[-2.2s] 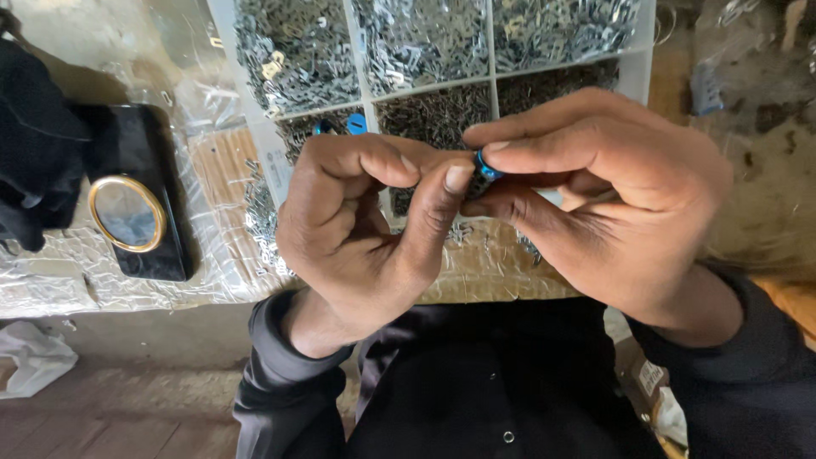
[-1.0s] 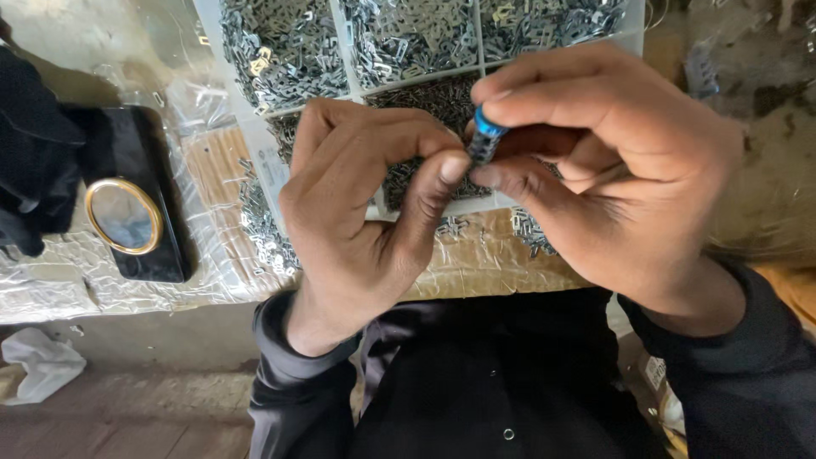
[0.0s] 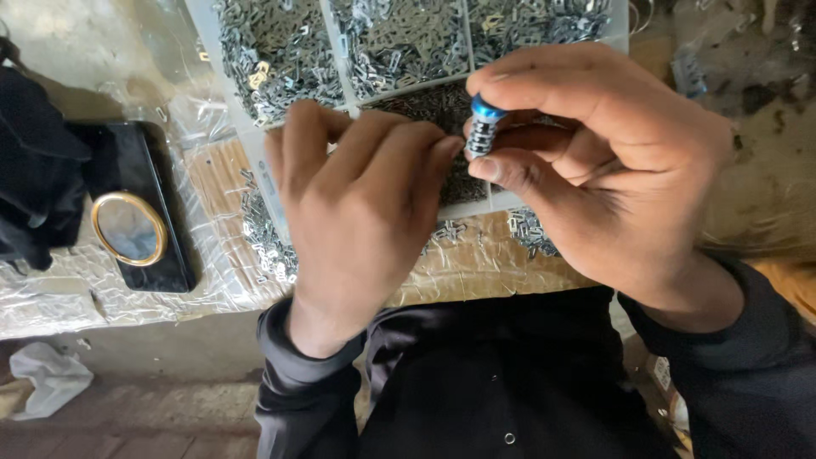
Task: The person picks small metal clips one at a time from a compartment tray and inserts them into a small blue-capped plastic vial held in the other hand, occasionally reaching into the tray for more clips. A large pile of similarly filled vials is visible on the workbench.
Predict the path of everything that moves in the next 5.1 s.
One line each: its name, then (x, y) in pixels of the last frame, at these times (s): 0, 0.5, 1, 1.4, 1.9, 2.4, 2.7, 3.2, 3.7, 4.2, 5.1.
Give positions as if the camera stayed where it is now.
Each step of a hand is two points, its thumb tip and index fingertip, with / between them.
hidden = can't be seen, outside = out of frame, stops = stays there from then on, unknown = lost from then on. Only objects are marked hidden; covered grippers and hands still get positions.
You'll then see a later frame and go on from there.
blue-capped slotted cylinder (vial): (482, 128) (475, 147) (476, 157) (465, 163) (480, 132) (481, 160) (483, 161) (468, 161) (482, 144) (485, 175) (567, 299)
left hand: (452, 143)/(431, 129) (442, 166)/(415, 134) (443, 180)/(432, 170) (447, 181)/(425, 167) (444, 147)/(425, 131) (443, 174)/(412, 163) (450, 177)/(410, 152) (456, 162)/(425, 155) (436, 155)/(402, 144) (453, 187)/(409, 164) outside
right hand: (484, 148)/(497, 90) (487, 162)/(493, 122) (482, 167)/(496, 131) (474, 163)/(475, 143) (486, 147)/(496, 93) (473, 178)/(497, 137) (477, 178)/(501, 141) (478, 173)/(492, 137) (486, 162)/(513, 113) (465, 186)/(495, 154) (551, 312)/(572, 286)

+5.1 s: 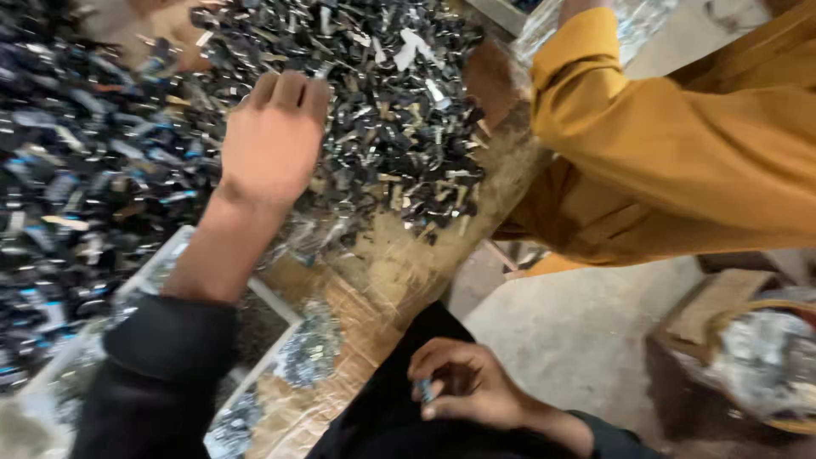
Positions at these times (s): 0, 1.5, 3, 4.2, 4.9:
blue-capped slotted cylinder (vial): (426, 391) (399, 385) (386, 456) (384, 450) outside
left hand: (314, 120)/(315, 112) outside/(318, 458) outside outside outside
right hand: (426, 410)/(419, 379) (401, 410)/(380, 363) outside/(379, 447) outside/(374, 434) outside

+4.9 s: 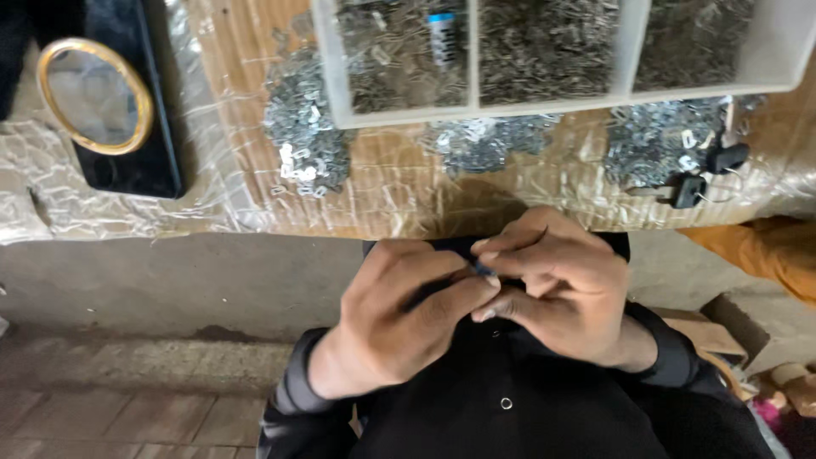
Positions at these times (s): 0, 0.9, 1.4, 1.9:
blue-capped slotted cylinder (vial): (486, 274) (482, 297) (519, 283) (527, 278)
black-headed key: (440, 284) (406, 308) hidden hidden
left hand: (469, 290)/(479, 283) (456, 284)/(434, 241) (410, 224)/(365, 178) (424, 283)/(420, 276)
right hand: (486, 305)/(486, 265) (489, 333)/(477, 280) (518, 314)/(518, 264) (527, 304)/(528, 249)

